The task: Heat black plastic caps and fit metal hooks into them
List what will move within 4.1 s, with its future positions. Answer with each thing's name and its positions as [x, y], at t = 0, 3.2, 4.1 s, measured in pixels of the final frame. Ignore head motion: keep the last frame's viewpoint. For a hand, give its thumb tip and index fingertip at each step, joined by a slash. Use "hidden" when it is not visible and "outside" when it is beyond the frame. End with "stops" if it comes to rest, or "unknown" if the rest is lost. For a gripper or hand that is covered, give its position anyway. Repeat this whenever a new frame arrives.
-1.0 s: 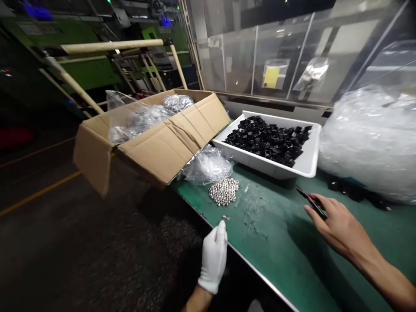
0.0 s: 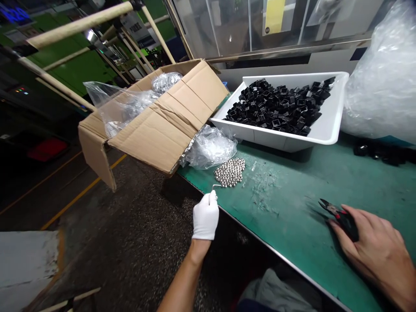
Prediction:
red and black pliers: [338, 214] [408, 183] outside
metal hex key: [213, 188] [276, 201] [279, 191]
black plastic cap with metal stud: hidden [400, 165] [410, 208]
left hand: [214, 194]/[216, 198] [274, 209]/[272, 206] [277, 200]/[277, 191]
right hand: [334, 226]/[341, 208] [403, 172]/[378, 176] outside/[390, 233]

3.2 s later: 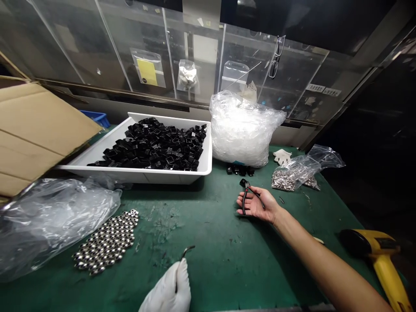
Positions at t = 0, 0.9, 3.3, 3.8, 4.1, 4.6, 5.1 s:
red and black pliers: [249, 192] [256, 232] [195, 283] [186, 285] [188, 281] [187, 279] [185, 279]
metal hex key: [185, 253] [187, 238] [190, 242] stops
black plastic cap with metal stud: [244, 183] [248, 213] [202, 271] [196, 278] [199, 279] [196, 275] [196, 274]
yellow heat gun: [376, 247] [376, 247] hidden hidden hidden [287, 267] [287, 266]
left hand: [180, 268]/[178, 265] [182, 253]/[181, 241] [213, 264]/[214, 267] [199, 268]/[200, 265] [196, 268]/[199, 263] [193, 269]/[197, 261] [192, 268]/[195, 261]
right hand: [246, 187]/[239, 192] [262, 245]/[247, 236] unknown

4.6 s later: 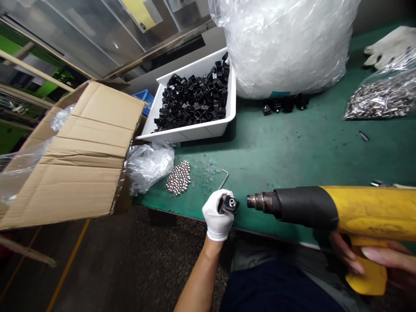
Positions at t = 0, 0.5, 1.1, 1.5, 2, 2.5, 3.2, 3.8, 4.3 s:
left hand: [228, 199]/[230, 194] [226, 198]/[228, 194] [227, 199]/[229, 195] [228, 198]/[229, 194] [228, 199]/[229, 194] [230, 201]/[231, 197] [241, 210]/[239, 215] stops
right hand: [367, 249]/[347, 255] [368, 252]/[346, 255] [368, 249]/[348, 256] [368, 250]/[348, 257] [367, 250]/[347, 257] [367, 252]/[346, 258] [373, 257]/[360, 271] [371, 254]/[357, 267] [374, 257]/[359, 268]

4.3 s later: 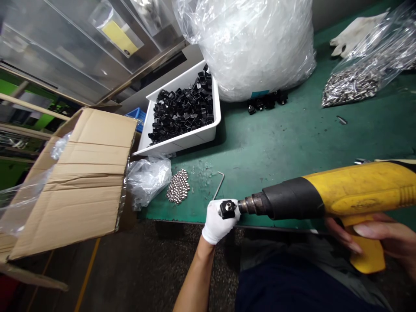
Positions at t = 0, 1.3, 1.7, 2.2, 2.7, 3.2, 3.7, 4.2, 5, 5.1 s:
red and black pliers: [220, 211] [224, 211] [226, 211] [226, 211] [228, 207] [220, 202] [223, 201] [223, 201] [229, 192] [228, 192]
black plastic cap with metal stud: [228, 210] [233, 208] [235, 207] [237, 207] [237, 204] [230, 197] [233, 197] [233, 196] [240, 184] [239, 183]
left hand: [237, 209]/[235, 214] [237, 209]/[230, 219] [238, 209]/[231, 218] [239, 208]/[232, 218] [235, 203]/[234, 205] [225, 198]/[221, 197] [225, 200]/[223, 198] [224, 202]/[223, 198] [231, 196]/[220, 193] [231, 195]/[219, 193]
right hand: [359, 231]/[350, 244] [360, 227]/[344, 239] [363, 229]/[348, 241] [361, 227]/[346, 237] [361, 224]/[344, 234] [354, 222]/[336, 227] [352, 220]/[331, 219] [353, 220]/[331, 220] [349, 225]/[336, 228] [350, 224]/[337, 226]

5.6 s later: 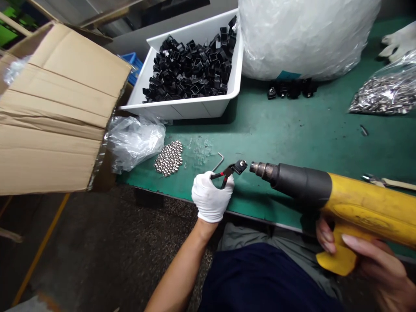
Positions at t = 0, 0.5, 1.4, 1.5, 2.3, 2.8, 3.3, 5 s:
right hand: [345, 233]/[332, 228] [351, 231]/[329, 222] stops

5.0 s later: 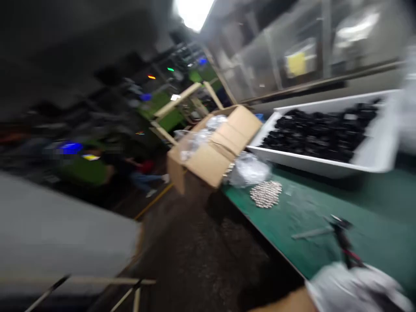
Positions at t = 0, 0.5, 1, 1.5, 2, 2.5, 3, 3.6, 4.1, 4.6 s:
red and black pliers: hidden hidden [354, 250] [358, 246] [361, 249] [361, 250] [366, 253] [370, 255] stops
black plastic cap with metal stud: hidden hidden [376, 241] [374, 233] [378, 235] [381, 236] [388, 241] [396, 245] [401, 246] [404, 248]

